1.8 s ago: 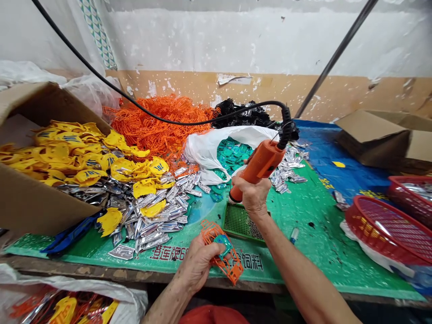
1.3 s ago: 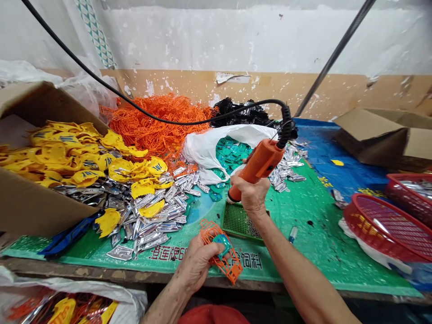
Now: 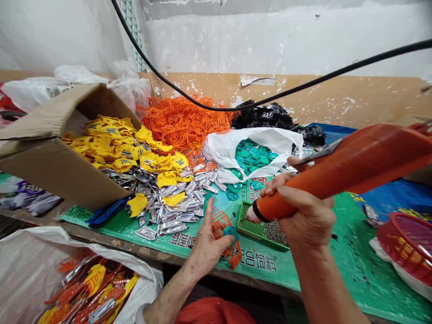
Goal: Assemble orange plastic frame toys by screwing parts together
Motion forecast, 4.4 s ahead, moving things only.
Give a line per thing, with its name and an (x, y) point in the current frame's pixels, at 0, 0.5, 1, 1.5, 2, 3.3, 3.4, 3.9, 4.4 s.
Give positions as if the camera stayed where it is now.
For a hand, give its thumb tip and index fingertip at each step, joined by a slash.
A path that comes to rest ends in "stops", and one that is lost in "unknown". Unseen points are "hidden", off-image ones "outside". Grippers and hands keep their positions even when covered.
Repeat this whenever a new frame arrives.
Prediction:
orange electric screwdriver: (344, 171) (329, 181) (325, 185) (329, 187) (327, 191) (318, 198) (316, 198) (317, 199) (350, 180)
orange plastic frame with teal part: (226, 238) (234, 244) (234, 246) (234, 245) stops
left hand: (235, 238)/(216, 201) (238, 238)/(243, 230) (238, 239)/(239, 237) (239, 240)/(228, 211) (239, 236)/(217, 208) (240, 240)/(236, 226) (240, 240)/(236, 228) (240, 245)/(238, 227) (235, 240)/(235, 229)
right hand: (278, 185)/(291, 165) (273, 197)/(284, 174) (270, 205)/(280, 179) (273, 206)/(283, 182) (267, 207)/(280, 183) (260, 210)/(273, 186) (256, 211)/(269, 187) (259, 212)/(272, 184) (288, 189)/(299, 178)

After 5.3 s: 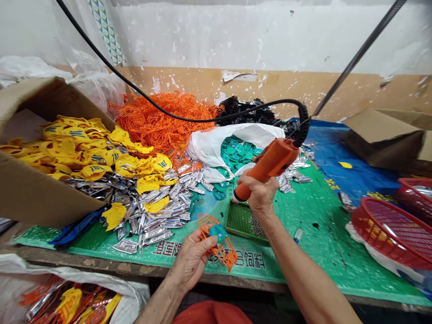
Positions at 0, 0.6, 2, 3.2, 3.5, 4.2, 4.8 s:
orange electric screwdriver: (267, 167) (265, 168) (324, 188) (313, 194) (322, 189) (272, 169) (269, 170)
left hand: (220, 237)/(219, 228) (216, 236)/(216, 225) (215, 238)/(214, 220) (211, 231)/(213, 219) (212, 229)/(213, 217) stops
right hand: (242, 175)/(245, 176) (239, 176)/(244, 176) (258, 208)/(271, 183) (256, 212)/(269, 178) (263, 205)/(275, 177) (245, 176)/(249, 175) (241, 178)/(246, 175)

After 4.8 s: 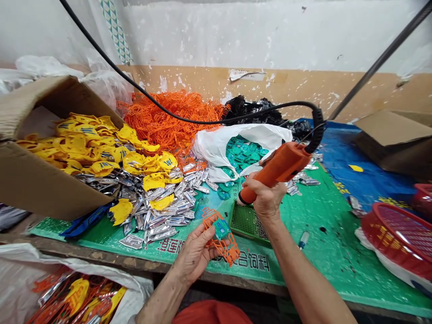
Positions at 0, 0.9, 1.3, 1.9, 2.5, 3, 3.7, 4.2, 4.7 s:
orange electric screwdriver: (275, 171) (315, 203) (304, 209) hidden hidden (331, 144) (429, 141) stops
orange plastic frame with teal part: (221, 237) (221, 236) (220, 236) (220, 239) (222, 241) (216, 237) (215, 237) (213, 240) (214, 244)
left hand: (217, 227)/(218, 218) (217, 227)/(218, 217) (218, 226)/(219, 218) (219, 228)/(222, 221) (221, 230)/(224, 223) (220, 236)/(214, 218) (213, 235)/(213, 226) (209, 230)/(213, 228) (211, 233)/(217, 230)
right hand: (247, 178)/(252, 176) (267, 211)/(278, 183) (257, 214)/(272, 186) (249, 220)/(263, 184) (245, 227)/(254, 204) (301, 153)/(282, 153) (289, 197)/(291, 192) (277, 196)/(278, 191) (279, 200)/(282, 198)

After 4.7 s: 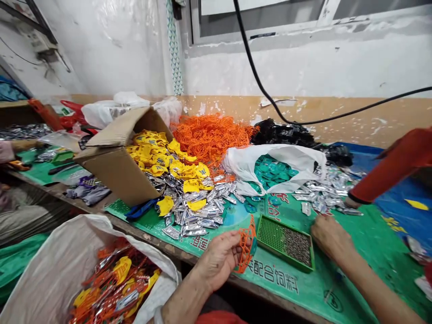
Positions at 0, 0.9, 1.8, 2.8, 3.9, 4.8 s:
orange plastic frame with teal part: (246, 245) (244, 227) (261, 244) (274, 252) stops
silver plastic trim piece: hidden (247, 241) (261, 261) hidden (252, 258) hidden
left hand: (245, 234)/(248, 234) (253, 249)/(253, 227) (263, 274)/(272, 250) (259, 275)/(288, 275) (250, 258)/(260, 260) (260, 264)/(269, 272)
right hand: (312, 223)/(315, 223) (250, 247)/(243, 234) (271, 261)/(265, 265) (286, 280)/(278, 275) (291, 274)/(284, 264) (289, 275)/(283, 266)

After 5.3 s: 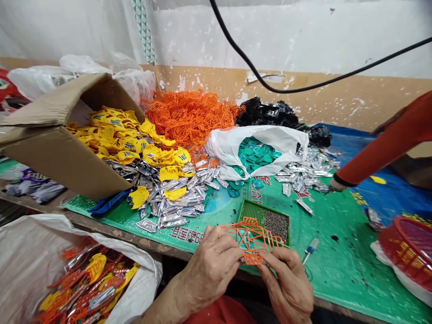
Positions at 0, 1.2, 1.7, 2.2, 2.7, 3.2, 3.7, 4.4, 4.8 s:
orange electric screwdriver: (390, 144) (390, 144) (390, 144) (390, 144) (327, 129) (286, 160) (283, 163) (281, 163) (318, 154)
orange plastic frame with teal part: (250, 240) (243, 240) (224, 261) (224, 256) (222, 245) (220, 243) (219, 243) (222, 243) (223, 244)
silver plastic trim piece: hidden (232, 259) (234, 244) (229, 242) (224, 234) stops
left hand: (240, 256)/(246, 259) (228, 253)/(235, 262) (239, 252)/(242, 262) (234, 250)/(238, 253) (231, 238)/(239, 238) (228, 236)/(233, 245) (229, 235)/(236, 236) (233, 236)/(238, 234) (232, 238)/(238, 235)
right hand: (264, 261)/(258, 254) (247, 254)/(243, 255) (235, 244)/(231, 237) (406, 166)/(396, 146) (277, 149)/(292, 139) (256, 168)/(266, 163) (254, 171)/(263, 166) (253, 173)/(260, 169) (270, 171)/(281, 156)

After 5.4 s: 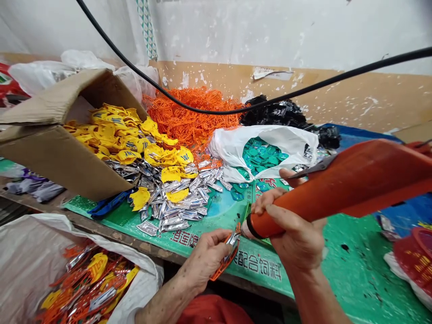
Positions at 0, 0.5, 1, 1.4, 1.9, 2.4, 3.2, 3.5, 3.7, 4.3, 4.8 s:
orange electric screwdriver: (341, 186) (336, 189) (340, 194) (338, 203) (363, 189) (306, 175) (300, 177) (313, 175) (351, 171) (336, 199) (341, 202)
orange plastic frame with teal part: (227, 255) (228, 256) (228, 255) (227, 255) (226, 250) (228, 243) (224, 230) (224, 229) (227, 229) (228, 232) (229, 234)
silver plastic trim piece: (232, 240) (232, 242) (233, 241) (232, 240) (229, 236) (228, 234) (225, 227) (226, 226) (230, 226) (231, 230) (232, 232)
left hand: (238, 249)/(244, 243) (239, 250)/(245, 242) (238, 251)/(246, 241) (238, 250)/(246, 244) (237, 240)/(240, 236) (236, 251)/(235, 238) (230, 240)/(232, 227) (231, 237)/(232, 224) (234, 238)/(236, 226) (239, 242)/(239, 235) (240, 244)/(240, 237)
right hand: (268, 203)/(276, 179) (264, 206)/(278, 178) (265, 208)/(279, 177) (258, 213)/(272, 188) (276, 198)/(289, 176) (266, 182)/(271, 181) (261, 185)/(265, 184) (269, 180)/(275, 174) (285, 182)/(302, 162) (266, 211)/(282, 178) (265, 213)/(282, 178)

